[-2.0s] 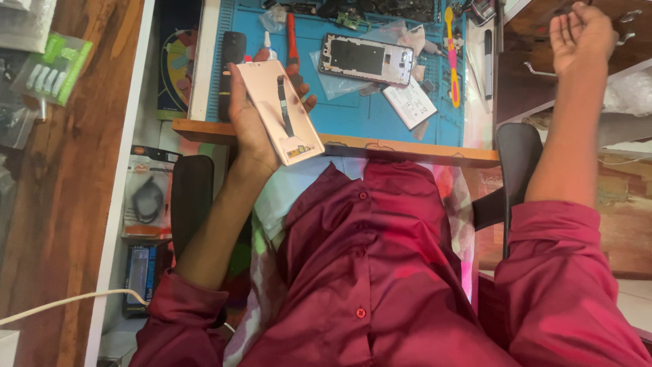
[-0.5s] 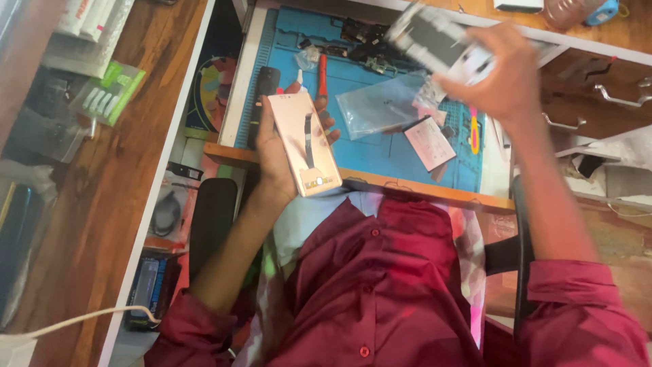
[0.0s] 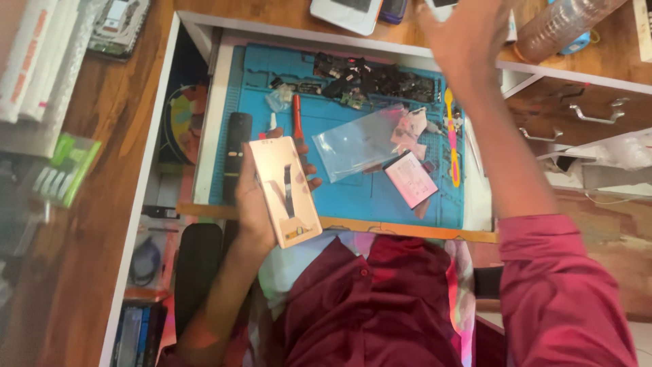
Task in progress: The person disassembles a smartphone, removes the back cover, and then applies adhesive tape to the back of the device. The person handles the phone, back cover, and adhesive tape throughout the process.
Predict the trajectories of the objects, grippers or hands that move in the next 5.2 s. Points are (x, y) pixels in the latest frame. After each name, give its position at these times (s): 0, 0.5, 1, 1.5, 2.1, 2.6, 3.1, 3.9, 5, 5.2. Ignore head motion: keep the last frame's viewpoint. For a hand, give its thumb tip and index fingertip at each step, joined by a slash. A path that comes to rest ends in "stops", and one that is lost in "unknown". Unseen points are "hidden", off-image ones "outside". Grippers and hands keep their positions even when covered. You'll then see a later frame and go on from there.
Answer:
rose-gold phone display panel with flex cable: (285, 191) (288, 188) (286, 187) (275, 181) (282, 187) (287, 192) (294, 193) (291, 190) (322, 181) (333, 167)
opened white smartphone body: (448, 6) (431, 18) stops
white phone battery: (411, 179) (411, 179) (411, 179) (407, 176) (325, 112) (287, 90) stops
clear plastic sleeve: (362, 142) (362, 142) (362, 142) (362, 142) (362, 142) (362, 142) (365, 147) (351, 136) (358, 133) (376, 143)
left hand: (241, 148)/(281, 133) (250, 143)/(290, 131) (245, 142)/(285, 128) (229, 142)/(271, 121) (236, 147)/(278, 124) (245, 150)/(287, 131) (253, 151)/(294, 135) (249, 152)/(297, 131) (274, 135)/(331, 114) (282, 112)/(343, 97)
right hand: (427, 16)/outside (465, 16)/(497, 7) unknown

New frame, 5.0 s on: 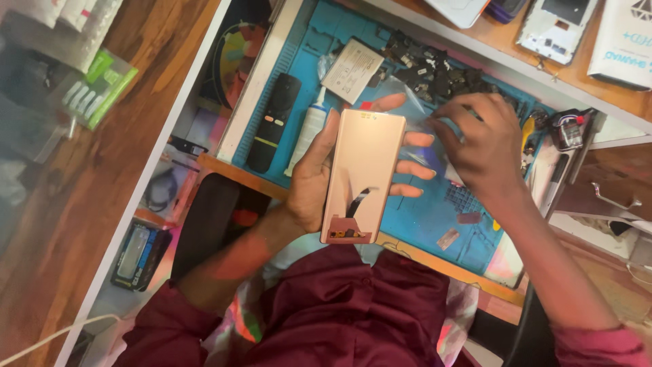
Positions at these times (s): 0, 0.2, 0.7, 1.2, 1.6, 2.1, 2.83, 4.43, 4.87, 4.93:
rose-gold phone display panel with flex cable: (363, 176) (381, 170) (472, 198) (422, 137) (398, 151) (391, 176) (399, 177) (408, 183) (398, 183) (398, 183)
clear plastic sleeve: (420, 133) (437, 150) (428, 158) (419, 167) (410, 175) stops
thin roll of white adhesive tape: hidden hidden hidden hidden hidden hidden hidden outside (471, 171) (470, 170)
left hand: (326, 109)/(398, 103) (345, 88)/(422, 90) (402, 32)/(550, 26) (335, 55)/(437, 17) (350, 106)/(375, 79) (381, 130)/(385, 122) (389, 155)/(389, 132) (360, 211)/(406, 138) (363, 159)/(361, 140) (362, 157)/(357, 143)
right hand: (437, 127)/(439, 116) (444, 148)/(448, 127) (435, 181)/(422, 164) (456, 177)/(422, 169) (411, 200)/(425, 158) (405, 218)/(429, 169) (415, 218)/(433, 174) outside (405, 231)/(439, 172) (407, 231)/(441, 174)

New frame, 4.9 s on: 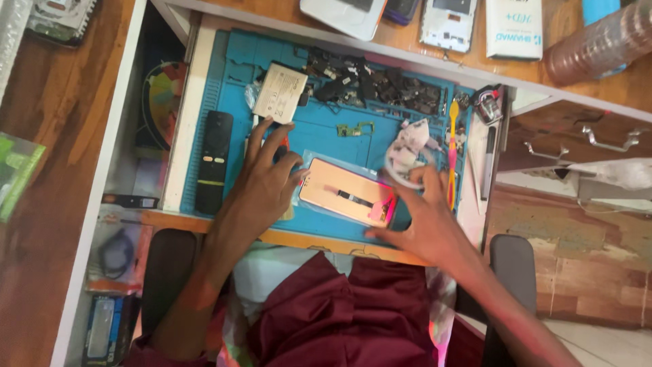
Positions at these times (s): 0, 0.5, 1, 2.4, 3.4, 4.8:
rose-gold phone display panel with flex cable: (347, 193) (349, 188) (352, 176) stops
thin roll of white adhesive tape: (411, 164) (406, 149) (411, 135) (403, 108) (427, 136) (407, 177)
left hand: (307, 176)/(299, 164) (302, 172)/(297, 163) (312, 179)/(303, 158) (315, 177)/(306, 157) (364, 174)/(361, 121) (385, 212)/(388, 180)
right hand: (368, 236)/(386, 174) (380, 224)/(396, 166) (383, 208)/(400, 158) (377, 142)/(383, 130) (459, 161)/(470, 128) (436, 185)/(434, 161)

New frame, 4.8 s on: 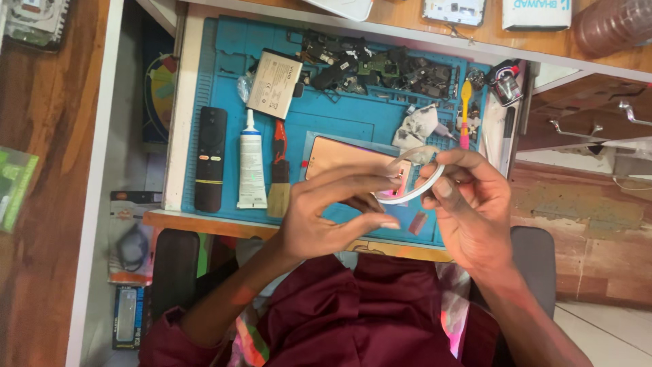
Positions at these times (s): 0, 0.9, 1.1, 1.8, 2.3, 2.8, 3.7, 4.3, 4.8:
thin roll of white adhesive tape: (411, 175) (388, 202) (369, 179) (403, 190) (397, 199) (390, 196) (413, 216) (395, 224) (382, 177)
left hand: (385, 214)/(388, 180) (372, 220)/(376, 159) (352, 173)/(356, 148) (368, 209)/(372, 175) (360, 197)/(368, 179) (354, 191)/(362, 169) (376, 227)/(383, 217) (353, 219)/(359, 213) (336, 180)/(331, 169)
right hand: (443, 183)/(441, 156) (402, 183)/(393, 176) (399, 212)/(389, 192) (416, 174)/(402, 161) (402, 179)/(384, 178) (403, 177)/(386, 170) (413, 184)/(399, 187) (381, 227)/(377, 213) (368, 177)/(365, 164)

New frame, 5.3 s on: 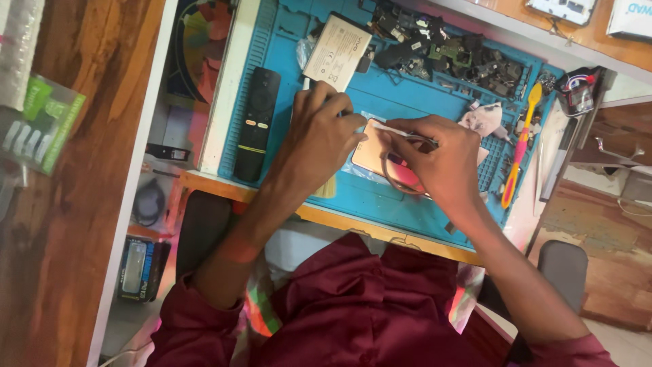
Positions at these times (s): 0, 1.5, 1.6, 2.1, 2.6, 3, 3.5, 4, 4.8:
thin roll of white adhesive tape: (410, 162) (401, 162) (402, 162) (400, 162) (411, 166) (419, 163) (419, 162) (421, 166) (425, 163)
left hand: (364, 140)/(364, 124) (357, 135)/(369, 122) (357, 136)/(369, 122) (359, 138)/(366, 120) (361, 142)/(370, 121) (362, 143)/(371, 119) (364, 141)/(373, 118) (378, 147)/(373, 122) (380, 150)/(374, 123)
right hand: (385, 134)/(389, 119) (382, 130)/(388, 120) (382, 130)/(388, 120) (384, 132)/(390, 118) (401, 143)/(405, 124) (399, 142)/(396, 132) (402, 145)/(396, 131) (407, 148)/(397, 134) (407, 152)/(400, 133)

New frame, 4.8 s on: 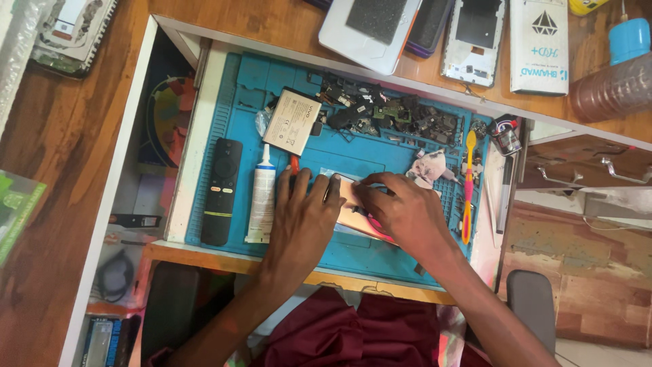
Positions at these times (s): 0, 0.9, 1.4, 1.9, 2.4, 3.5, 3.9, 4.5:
thin roll of white adhesive tape: (383, 210) (382, 212) (387, 211) (392, 211) (391, 212) (394, 214) (404, 217) (403, 215)
left hand: (341, 203)/(333, 179) (340, 205)/(338, 178) (339, 210)/(336, 177) (340, 209)/(338, 177) (337, 211)/(337, 176) (336, 212)/(355, 181) stops
right hand: (366, 202)/(356, 187) (368, 202)/(357, 188) (374, 205)/(363, 190) (378, 209)/(365, 193) (377, 208)/(365, 193) (379, 209)/(373, 197) (388, 211)/(381, 198) (392, 213)/(379, 198)

